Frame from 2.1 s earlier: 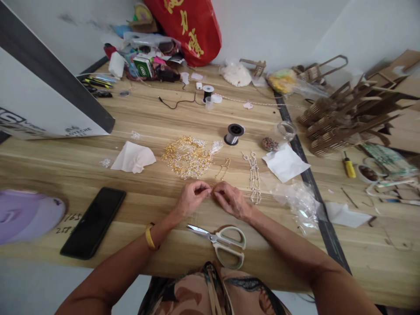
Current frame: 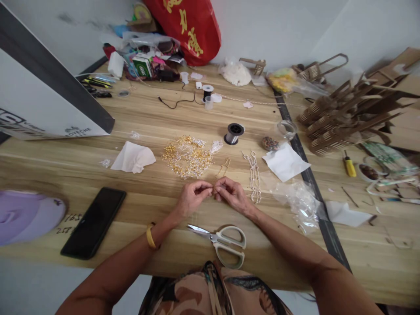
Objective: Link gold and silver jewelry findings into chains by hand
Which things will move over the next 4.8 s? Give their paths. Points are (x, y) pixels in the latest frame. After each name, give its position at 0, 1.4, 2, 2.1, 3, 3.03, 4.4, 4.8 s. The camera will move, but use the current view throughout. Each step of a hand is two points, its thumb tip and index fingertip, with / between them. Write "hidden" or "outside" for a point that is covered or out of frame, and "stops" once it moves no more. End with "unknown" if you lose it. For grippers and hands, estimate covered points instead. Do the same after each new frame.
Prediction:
right hand: (217, 189)/(216, 191) (216, 191)/(215, 193) (216, 190)/(214, 193) (216, 190)/(214, 192) (222, 179)/(213, 179) (222, 179)/(213, 179) (221, 181)/(215, 185) (216, 187)/(214, 190)

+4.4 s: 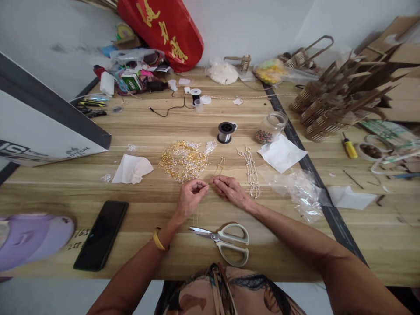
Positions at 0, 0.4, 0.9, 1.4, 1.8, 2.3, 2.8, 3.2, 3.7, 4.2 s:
left hand: (210, 188)/(208, 189) (211, 189)/(209, 190) (211, 191)/(210, 191) (213, 193)/(213, 191) (213, 193)/(212, 193) (215, 194)/(213, 197) (211, 190)/(210, 193) (209, 188)/(208, 191) stops
right hand: (214, 181)/(210, 186) (211, 187)/(210, 190) (212, 188)/(213, 190) (214, 190)/(214, 192) (214, 191)/(215, 192) (215, 193)/(215, 194) (218, 193)/(211, 180) (217, 183)/(212, 176) (217, 178)/(216, 175) (216, 180)/(218, 184)

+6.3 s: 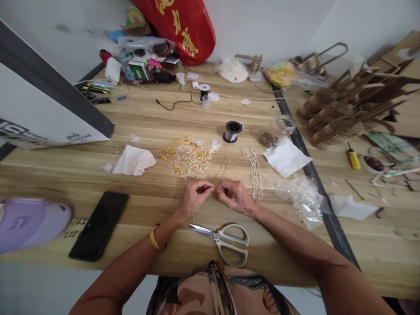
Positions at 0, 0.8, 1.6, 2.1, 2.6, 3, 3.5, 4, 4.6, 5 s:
right hand: (219, 192)/(220, 196) (220, 191)/(221, 195) (217, 189)/(217, 191) (217, 188)/(215, 187) (217, 190)/(214, 189) (216, 190)/(216, 191) (219, 183)/(216, 184) (214, 191)/(214, 189) stops

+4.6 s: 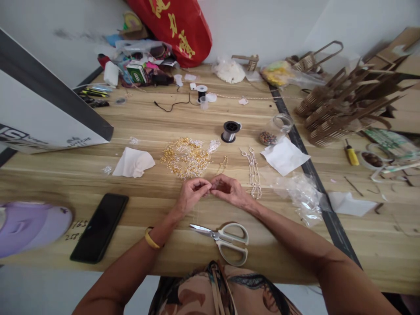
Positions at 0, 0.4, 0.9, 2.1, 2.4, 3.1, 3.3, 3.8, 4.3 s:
right hand: (212, 194)/(211, 187) (211, 192)/(212, 190) (212, 190)/(214, 191) stops

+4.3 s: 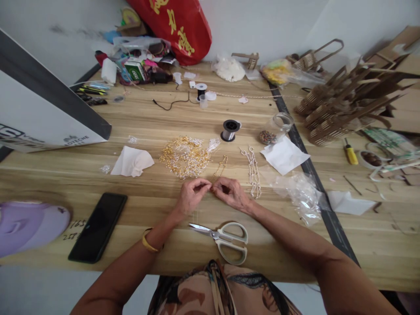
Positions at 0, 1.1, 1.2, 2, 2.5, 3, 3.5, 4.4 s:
left hand: (210, 187)/(212, 187) (209, 186)/(209, 187) (210, 185)/(209, 187) (209, 186)/(208, 187) (212, 187)/(212, 189) (208, 188)/(208, 190) (197, 198)/(199, 201) (201, 184)/(200, 183)

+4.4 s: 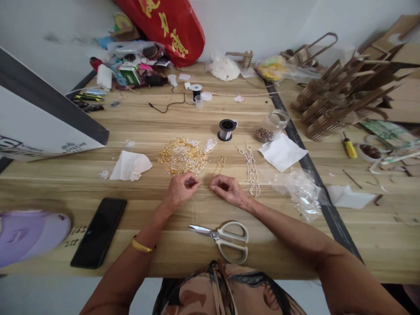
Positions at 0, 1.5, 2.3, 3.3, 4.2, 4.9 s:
left hand: (199, 185)/(198, 184) (211, 185)/(210, 183) (212, 185)/(211, 184) (211, 181)/(210, 184) (208, 180)/(207, 183) (205, 178)/(207, 181)
right hand: (210, 188)/(212, 189) (214, 181)/(215, 183) (215, 180)/(215, 182) (214, 182)/(213, 184) (213, 184)/(213, 185) (216, 180)/(212, 180)

